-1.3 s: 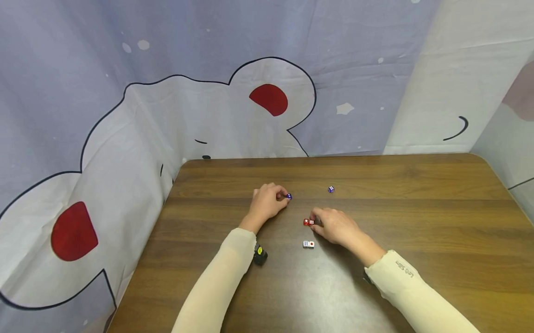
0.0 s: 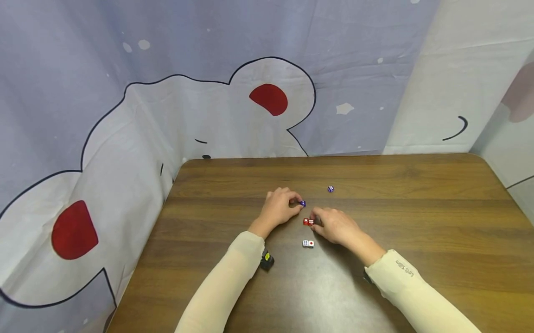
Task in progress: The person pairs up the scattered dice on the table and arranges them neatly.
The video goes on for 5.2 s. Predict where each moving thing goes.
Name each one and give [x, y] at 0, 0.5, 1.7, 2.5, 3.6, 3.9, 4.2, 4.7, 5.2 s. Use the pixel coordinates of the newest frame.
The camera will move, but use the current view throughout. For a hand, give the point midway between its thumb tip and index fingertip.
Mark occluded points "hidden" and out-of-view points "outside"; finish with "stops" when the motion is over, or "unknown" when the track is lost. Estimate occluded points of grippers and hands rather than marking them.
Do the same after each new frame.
blue die: [330, 189] [330, 189] [330, 189] [331, 188] [329, 191] [329, 191] [327, 193] [322, 197] [318, 202]
right hand: [309, 223] [311, 222] [336, 195] [330, 189] [328, 193] [326, 193] [324, 194] [320, 198] [315, 203]

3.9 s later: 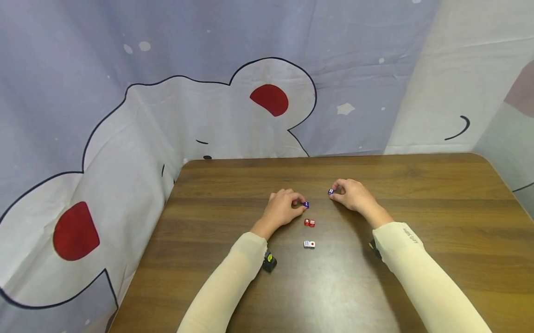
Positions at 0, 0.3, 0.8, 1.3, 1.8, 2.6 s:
blue die: [330, 191] [328, 193] [323, 198] [319, 202] [315, 204] hidden
right hand: [328, 193] [326, 194] [321, 198] [316, 203] [313, 206] unknown

